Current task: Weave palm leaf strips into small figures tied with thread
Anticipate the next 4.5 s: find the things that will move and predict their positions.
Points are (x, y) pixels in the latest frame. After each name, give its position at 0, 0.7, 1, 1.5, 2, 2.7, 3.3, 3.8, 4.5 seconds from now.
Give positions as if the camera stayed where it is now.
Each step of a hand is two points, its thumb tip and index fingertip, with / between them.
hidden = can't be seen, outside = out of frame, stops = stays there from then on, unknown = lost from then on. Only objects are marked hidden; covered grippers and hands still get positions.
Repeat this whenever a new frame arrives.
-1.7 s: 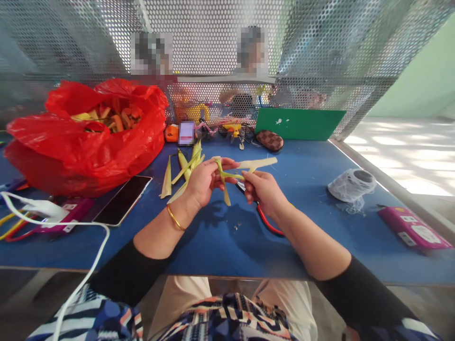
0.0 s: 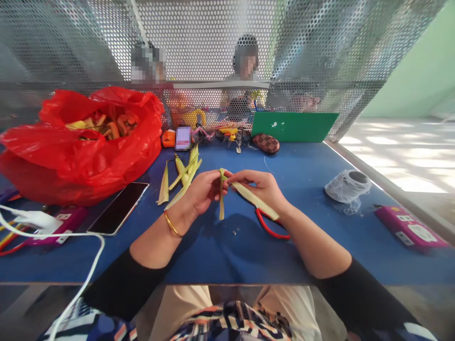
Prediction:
knotted pale green palm leaf strips: (223, 176) (235, 185) (237, 183) (238, 184) (238, 182) (229, 176) (233, 180) stops
left hand: (228, 175)/(230, 177) (244, 185)/(236, 188) (244, 180)/(230, 180) (240, 184)/(238, 182) (246, 186)/(243, 180) (237, 176)/(229, 173) (242, 181)/(235, 178) (238, 179)/(233, 176) (242, 181)/(227, 177)
right hand: (233, 184)/(230, 181) (238, 182)/(241, 186) (240, 177)/(242, 183) (241, 176)/(244, 182) (241, 173)/(245, 179) (244, 169)/(241, 176) (242, 173)/(236, 166) (244, 178)/(243, 188) (240, 178)/(236, 182)

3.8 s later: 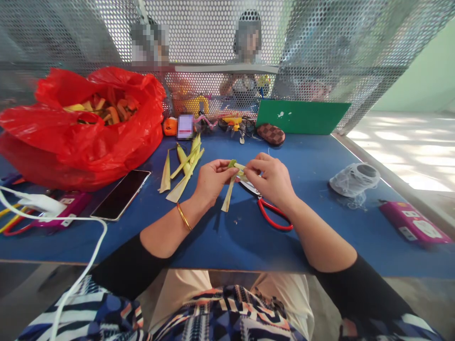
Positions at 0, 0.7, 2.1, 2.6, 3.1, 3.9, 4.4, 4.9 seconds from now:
knotted pale green palm leaf strips: (235, 168) (237, 169) (252, 190) (239, 171) (227, 162) (233, 162) (229, 161) (233, 164)
left hand: (241, 170)/(236, 166) (245, 171)/(230, 167) (260, 202)/(259, 195) (250, 180)/(246, 173) (239, 168)/(234, 163) (242, 168)/(239, 164) (238, 162)/(236, 160) (243, 167)/(237, 164)
right hand: (248, 169)/(246, 179) (244, 168)/(239, 172) (269, 151)/(270, 154) (258, 152)/(258, 161) (230, 177)/(232, 192) (227, 186)/(230, 192) (228, 190)/(235, 198) (235, 171)/(238, 177)

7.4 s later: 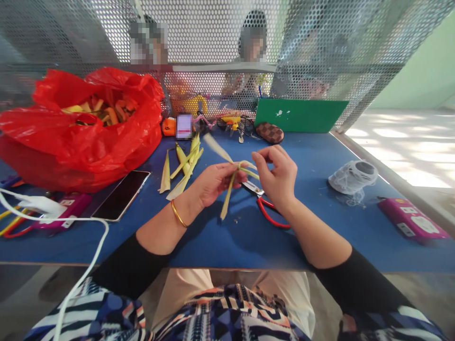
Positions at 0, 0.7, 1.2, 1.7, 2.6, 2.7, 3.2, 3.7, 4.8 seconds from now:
knotted pale green palm leaf strips: (238, 167) (230, 158) (234, 162) (236, 168) (243, 174) (237, 167) (242, 169) (245, 181) (237, 165)
left hand: (243, 167)/(247, 169) (236, 162)/(239, 158) (238, 161)/(233, 169) (236, 161)/(239, 169) (245, 171)/(246, 182) (238, 165)/(240, 172) (244, 173)/(243, 175) (253, 184)/(250, 192) unknown
right hand: (251, 157)/(252, 166) (234, 173)/(238, 186) (239, 171)/(246, 183) (242, 156)/(239, 170) (245, 155)/(245, 168) (241, 158)/(241, 170) (243, 163)/(242, 165) (236, 169)/(241, 174) (247, 166)/(236, 167)

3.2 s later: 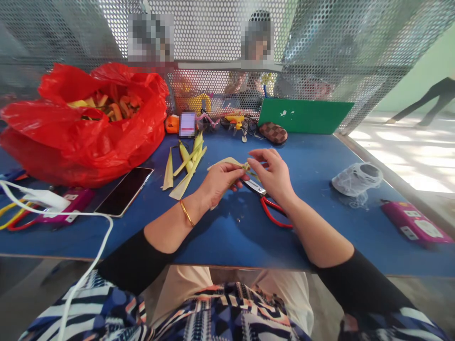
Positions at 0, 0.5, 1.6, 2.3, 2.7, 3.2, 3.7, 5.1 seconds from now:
knotted pale green palm leaf strips: (246, 168) (250, 180) (241, 164) (239, 164) (236, 162) (237, 163) (243, 172) (235, 169)
left hand: (248, 171)/(247, 174) (257, 183)/(254, 191) unknown
right hand: (247, 162)/(246, 164) (241, 167)/(245, 172) (251, 165)/(240, 166) (252, 162)/(249, 158) (239, 173)/(248, 185) (242, 173)/(250, 187) (250, 161)/(258, 176) (229, 189)/(226, 192)

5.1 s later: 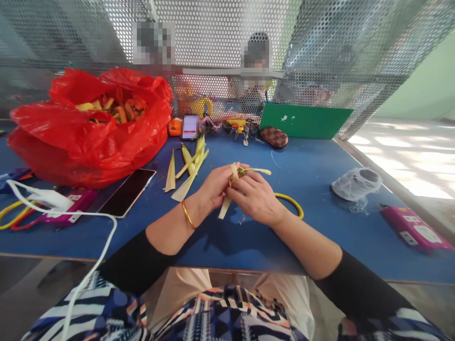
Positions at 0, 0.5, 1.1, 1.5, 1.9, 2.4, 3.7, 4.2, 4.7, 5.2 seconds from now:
knotted pale green palm leaf strips: (237, 172) (238, 169) (228, 165) (236, 170) (243, 174) (240, 170) (241, 169) (242, 170) (244, 172) (244, 178)
left hand: (241, 167)/(248, 168) (237, 165)/(246, 164) (235, 164)/(233, 162) (249, 170)/(244, 171) (259, 181)/(251, 182) (249, 167)/(248, 169) (249, 174)/(243, 173) (248, 178)/(243, 169) (251, 181)/(247, 164) (249, 186)/(245, 158)
right hand: (231, 191)/(228, 195) (245, 166)/(247, 172) (245, 173)/(248, 153) (239, 175)/(236, 176) (245, 167)/(252, 176) (251, 178)/(246, 176) (252, 171)/(254, 182) (253, 176)/(256, 185) (252, 174)/(254, 182) (245, 176)/(242, 172)

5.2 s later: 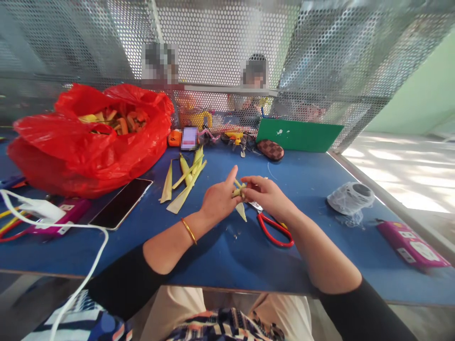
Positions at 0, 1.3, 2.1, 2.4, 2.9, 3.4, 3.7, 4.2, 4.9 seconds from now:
knotted pale green palm leaf strips: (240, 190) (253, 205) (244, 190) (231, 175) (233, 174) (233, 173) (231, 177) (234, 178) (244, 196)
left hand: (245, 198)/(241, 170) (265, 215)/(250, 220) (256, 195)/(245, 203) (244, 180)/(241, 182) (242, 180)/(244, 180) (235, 178)/(237, 177) (241, 176)/(232, 184) (240, 181)/(238, 181) (252, 189)/(250, 202)
right hand: (241, 188)/(238, 184) (255, 172)/(258, 179) (257, 166)/(259, 175) (245, 181)/(246, 190) (234, 190)/(238, 201) (245, 179)/(246, 180) (240, 186)/(245, 198) (241, 183)/(244, 204) (256, 165)/(262, 186)

